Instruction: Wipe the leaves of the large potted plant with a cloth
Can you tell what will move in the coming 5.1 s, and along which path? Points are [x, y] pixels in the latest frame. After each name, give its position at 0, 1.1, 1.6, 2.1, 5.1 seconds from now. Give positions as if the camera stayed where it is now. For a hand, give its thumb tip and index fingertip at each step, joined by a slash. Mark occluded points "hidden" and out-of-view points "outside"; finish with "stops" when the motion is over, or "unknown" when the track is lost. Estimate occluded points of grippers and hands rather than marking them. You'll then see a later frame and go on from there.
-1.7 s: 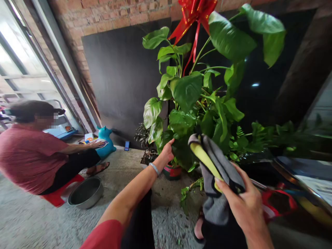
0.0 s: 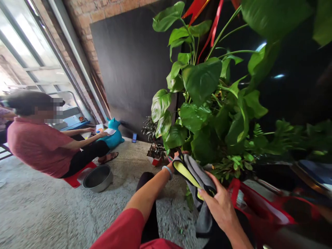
gray and yellow cleaning cloth: [197, 185] [194, 155] [212, 197] [209, 160] [242, 202]
right hand: [202, 185]/[203, 170] [196, 161]/[201, 152] [221, 205]/[217, 188] [215, 155]/[219, 141] [247, 190]/[244, 174]

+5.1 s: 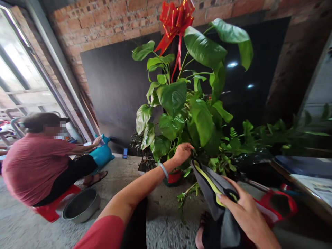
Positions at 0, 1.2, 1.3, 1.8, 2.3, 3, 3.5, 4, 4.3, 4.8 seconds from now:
gray and yellow cleaning cloth: [218, 201] [197, 201] [200, 216] [192, 227] [168, 160] [170, 182] [150, 166] [160, 176] [179, 130] [172, 140]
left hand: [190, 152]/[194, 149] [184, 158]/[184, 159] [181, 161]/[180, 159] [172, 179]/[171, 173] unknown
right hand: [219, 187]/[219, 174] [196, 192]/[201, 182] [200, 200]/[204, 192] [193, 219]/[194, 211] [168, 169]/[177, 157] [171, 175]/[177, 167] [156, 159]/[152, 149] [164, 172]/[164, 160] [182, 140]/[188, 124] [177, 145]/[180, 131]

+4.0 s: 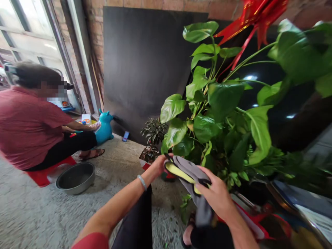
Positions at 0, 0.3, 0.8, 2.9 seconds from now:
gray and yellow cleaning cloth: [192, 181] [233, 141] [217, 148] [304, 128]
right hand: [200, 179]/[196, 164] [240, 153]/[246, 137] [227, 156]/[229, 140] [297, 122]/[299, 95]

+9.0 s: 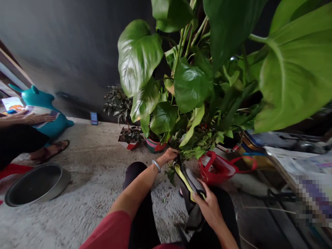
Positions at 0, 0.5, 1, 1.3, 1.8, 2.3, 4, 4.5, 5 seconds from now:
gray and yellow cleaning cloth: [190, 192] [201, 156] [181, 147] [194, 168] [176, 187] [156, 136] [152, 134] [176, 174] [180, 179]
left hand: [180, 154]/[178, 155] [168, 131]/[169, 132] [170, 133]/[174, 133] [168, 133]/[172, 133] [144, 131]/[140, 129] [147, 121]/[147, 123] unknown
right hand: [194, 192]/[194, 179] [201, 157]/[209, 150] [183, 152]/[190, 145] [195, 167]/[203, 157] [178, 185]/[178, 178] [157, 140]/[165, 133] [153, 139]/[159, 131] [177, 169]/[182, 162] [184, 166]/[187, 159]

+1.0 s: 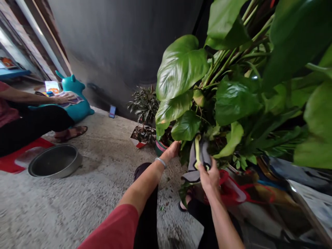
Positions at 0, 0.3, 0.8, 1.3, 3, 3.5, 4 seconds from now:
gray and yellow cleaning cloth: [198, 159] [209, 185] [186, 199] [175, 142] [170, 139] [188, 185] [191, 192]
left hand: [185, 141]/[189, 142] [183, 141]/[187, 142] [159, 134]/[156, 131] [165, 125]/[164, 127] unknown
right hand: [199, 165]/[206, 159] [212, 184]/[220, 175] [189, 198]/[189, 190] [178, 147]/[183, 141] [171, 144]/[177, 138] [190, 181]/[195, 175] [198, 180]/[201, 173]

